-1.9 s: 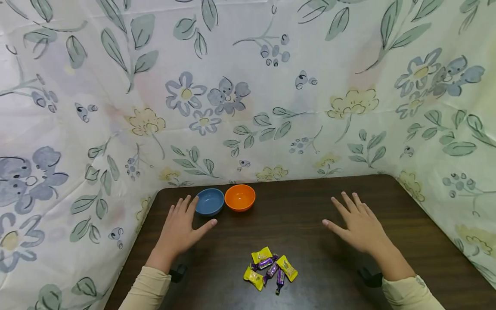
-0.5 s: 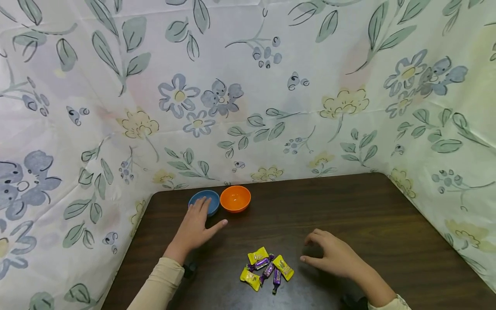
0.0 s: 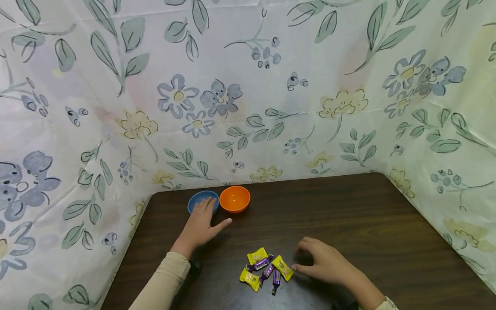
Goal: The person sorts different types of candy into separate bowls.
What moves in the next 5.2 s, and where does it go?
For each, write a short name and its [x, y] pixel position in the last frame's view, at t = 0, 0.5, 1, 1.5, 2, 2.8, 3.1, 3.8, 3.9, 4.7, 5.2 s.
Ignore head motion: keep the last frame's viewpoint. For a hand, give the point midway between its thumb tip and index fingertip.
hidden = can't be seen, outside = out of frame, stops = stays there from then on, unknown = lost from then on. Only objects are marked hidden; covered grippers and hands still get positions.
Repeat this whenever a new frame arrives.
yellow wrapped candy: [283, 268] [283, 268] [283, 268] [282, 267] [282, 266] [282, 264] [282, 255] [273, 236] [272, 233] [260, 210] [249, 199]
left hand: [222, 210] [226, 205] [230, 201] stops
right hand: [293, 264] [288, 268] [284, 272] [282, 275] [280, 273] [281, 270] [279, 261] [270, 241] [269, 238] [258, 214] [248, 202]

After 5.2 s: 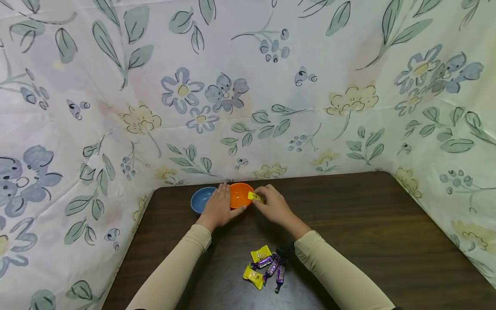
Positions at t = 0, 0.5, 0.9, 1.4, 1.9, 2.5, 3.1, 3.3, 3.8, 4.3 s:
yellow wrapped candy: [253, 196] [245, 192] [239, 202] stops
right hand: [252, 199] [244, 193] [245, 199] [250, 225] [254, 249] [255, 259] [254, 253] stops

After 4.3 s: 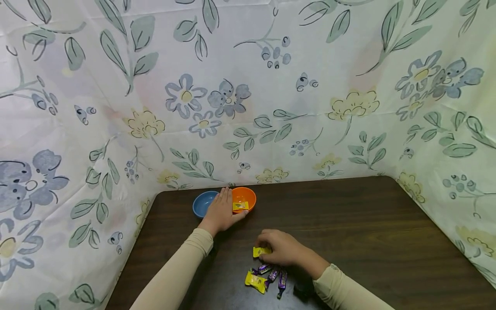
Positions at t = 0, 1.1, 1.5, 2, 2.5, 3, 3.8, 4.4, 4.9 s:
yellow wrapped candy: [262, 251] [271, 227] [268, 215] [256, 199] [240, 204] stops
right hand: [257, 255] [267, 229] [266, 216] [254, 201] [244, 199] [247, 218] [251, 267] [254, 286] [252, 287]

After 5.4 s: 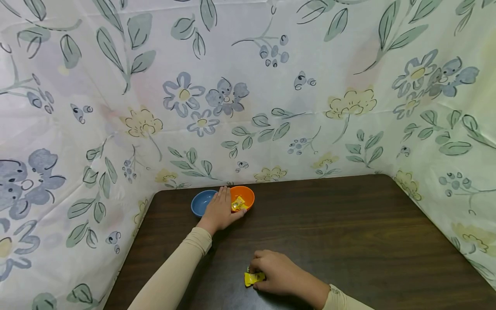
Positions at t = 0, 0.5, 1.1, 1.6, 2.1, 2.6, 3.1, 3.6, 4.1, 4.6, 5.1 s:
yellow wrapped candy: [253, 278] [253, 278] [254, 274] [256, 269] [259, 261] [263, 253] [268, 246] [271, 237] [273, 227] stops
right hand: [251, 286] [251, 285] [251, 281] [254, 274] [258, 267] [261, 259] [266, 250] [271, 241] [273, 232] stops

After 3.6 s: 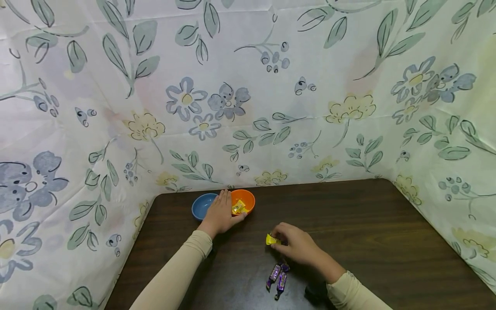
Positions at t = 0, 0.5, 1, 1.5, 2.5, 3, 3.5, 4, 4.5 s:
yellow wrapped candy: [272, 240] [274, 231] [274, 227] [274, 228] [272, 219] [262, 205] [251, 201] [244, 205] [244, 205]
right hand: [271, 244] [273, 236] [274, 232] [274, 233] [271, 224] [260, 210] [250, 205] [248, 197] [257, 207]

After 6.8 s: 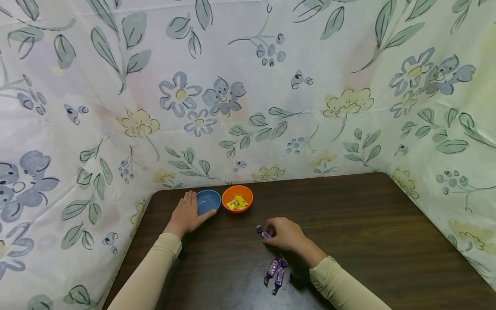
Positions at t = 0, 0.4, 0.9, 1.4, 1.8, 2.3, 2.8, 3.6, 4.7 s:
purple wrapped candy: [266, 234] [266, 235] [264, 234] [258, 228] [250, 221] [243, 214] [236, 207] [227, 201] [212, 204]
right hand: [264, 239] [265, 239] [264, 237] [257, 232] [249, 224] [241, 217] [233, 209] [225, 202] [215, 199]

